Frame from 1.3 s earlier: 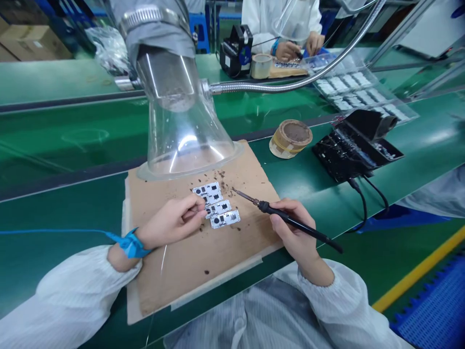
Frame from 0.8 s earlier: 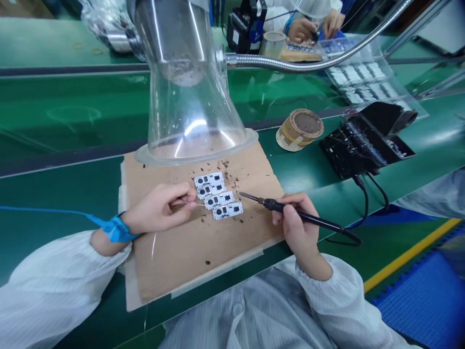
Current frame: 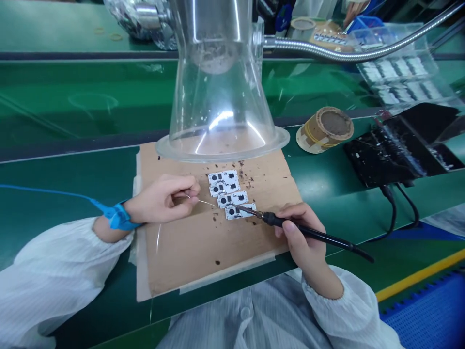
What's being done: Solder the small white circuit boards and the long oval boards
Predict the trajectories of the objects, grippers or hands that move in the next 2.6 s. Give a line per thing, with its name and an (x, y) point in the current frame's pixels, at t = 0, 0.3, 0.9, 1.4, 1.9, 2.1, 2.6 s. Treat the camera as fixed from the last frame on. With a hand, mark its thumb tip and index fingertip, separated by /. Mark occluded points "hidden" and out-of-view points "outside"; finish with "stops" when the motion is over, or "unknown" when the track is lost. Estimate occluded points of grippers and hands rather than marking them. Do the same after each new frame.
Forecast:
black soldering iron: (291, 225) (292, 225) (387, 176) (332, 238) (318, 235) (315, 237) (313, 238)
thin solder wire: (189, 196) (192, 196) (205, 197) (225, 198) (222, 202) (224, 204) (226, 206)
left hand: (195, 198)/(188, 203) (197, 199)/(190, 203) (218, 203)/(213, 200) (232, 199)/(231, 203) (228, 204)/(229, 210) (230, 205)/(231, 210) (232, 206)/(233, 212)
right hand: (280, 220)/(277, 218) (282, 218)/(276, 218) (386, 158)/(378, 141) (320, 231)/(313, 220) (313, 229)/(303, 227) (309, 231)/(300, 229) (307, 231)/(299, 230)

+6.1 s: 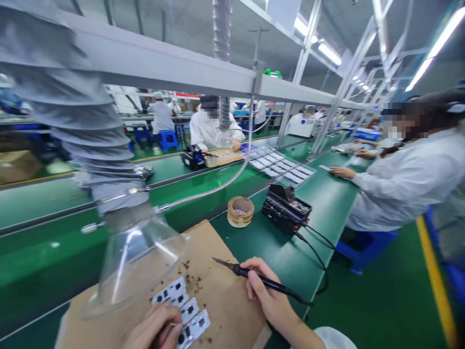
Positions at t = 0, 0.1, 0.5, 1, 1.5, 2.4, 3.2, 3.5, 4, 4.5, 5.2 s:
black soldering iron: (258, 278) (254, 274) (254, 272) (252, 277) (251, 284) (246, 299) (248, 296) (247, 298) (246, 297) (247, 297) (267, 233)
thin solder wire: hidden hidden (168, 317) (164, 321) (167, 317) (170, 319) (172, 320) (174, 321) (175, 319) (176, 319) (148, 329)
right hand: (249, 268)/(240, 269) (250, 267)/(240, 268) (249, 266)/(242, 265) (245, 270)/(241, 276) (245, 276)/(243, 282) (236, 294)/(235, 301) (239, 290)/(238, 297) (238, 292)/(236, 299) (236, 293)/(234, 298) (237, 292)/(235, 298) (262, 234)/(258, 227)

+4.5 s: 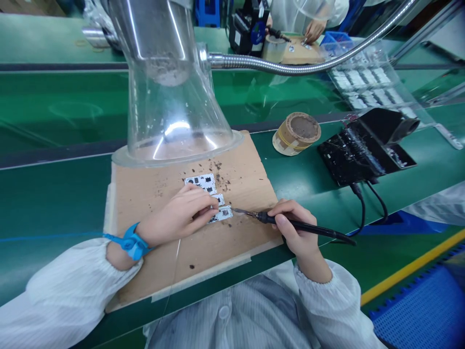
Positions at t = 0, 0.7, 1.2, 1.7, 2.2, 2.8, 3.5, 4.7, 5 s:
black soldering iron: (285, 222) (348, 175) (297, 211) (265, 235) (254, 237) stops
thin solder wire: (210, 207) (188, 203) (178, 209) (172, 208) (170, 207) (172, 207) (174, 208) stops
left hand: (216, 210)/(215, 214) (196, 202)/(197, 207) (184, 212)/(180, 218) (181, 213)/(175, 217) (179, 212)/(174, 217) (179, 213)/(176, 218) (182, 213)/(178, 219) stops
right hand: (275, 214)/(270, 217) (341, 173)/(334, 164) (290, 203)/(290, 196) (257, 228)/(253, 226) (245, 232)/(242, 231) (244, 233)/(240, 232) (244, 233)/(241, 231) (245, 231)/(242, 229) (248, 227)/(244, 228)

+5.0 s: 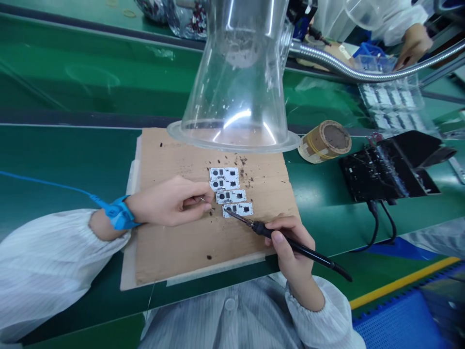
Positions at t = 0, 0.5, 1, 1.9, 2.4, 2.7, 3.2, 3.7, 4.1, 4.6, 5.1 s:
black soldering iron: (280, 238) (277, 221) (272, 222) (272, 224) (271, 223) (271, 223) (270, 222) (269, 221) stops
thin solder wire: (201, 198) (193, 186) stops
left hand: (207, 204)/(204, 210) (198, 191)/(195, 195) (201, 192)/(196, 196) stops
right hand: (273, 229)/(268, 229) (268, 212)/(263, 212) (264, 214)/(259, 214) (263, 215)/(258, 215) (262, 215)/(258, 216) (262, 215)/(258, 215) (260, 213)/(256, 214) (259, 211)/(255, 213) stops

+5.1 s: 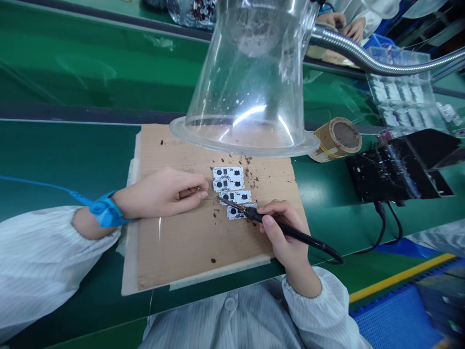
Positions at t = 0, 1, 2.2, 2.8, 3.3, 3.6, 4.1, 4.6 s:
black soldering iron: (274, 223) (273, 222) (289, 223) (284, 227) stops
thin solder wire: (198, 188) (198, 188) (197, 187) (196, 183) (195, 184) (191, 177) (197, 180) (197, 183)
left hand: (204, 193)/(198, 200) (205, 194)/(198, 201) (203, 192)/(200, 198) (201, 189)/(197, 194) (199, 190)/(195, 196) (193, 181)/(193, 189) (205, 183)/(204, 191) (205, 187)/(203, 194)
right hand: (264, 214)/(259, 214) (261, 214)/(258, 214) (284, 214)/(278, 213) (277, 219)/(272, 217) (274, 216)/(271, 215) stops

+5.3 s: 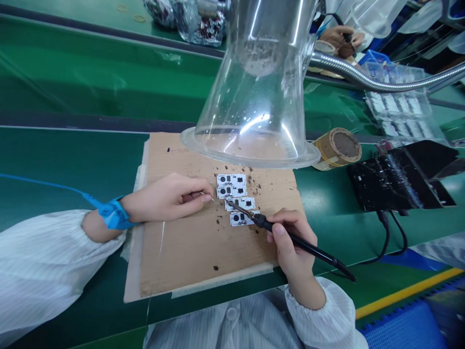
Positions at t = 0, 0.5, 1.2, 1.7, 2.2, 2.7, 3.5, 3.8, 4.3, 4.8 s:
right hand: (274, 222)/(269, 222) (268, 220)/(265, 221) (268, 220)/(264, 220) (268, 219)/(264, 220) (269, 219)/(265, 220) (274, 220)/(269, 219) (277, 220)/(274, 220) (275, 219)/(271, 219) (275, 219)/(271, 219) (285, 219)/(280, 217)

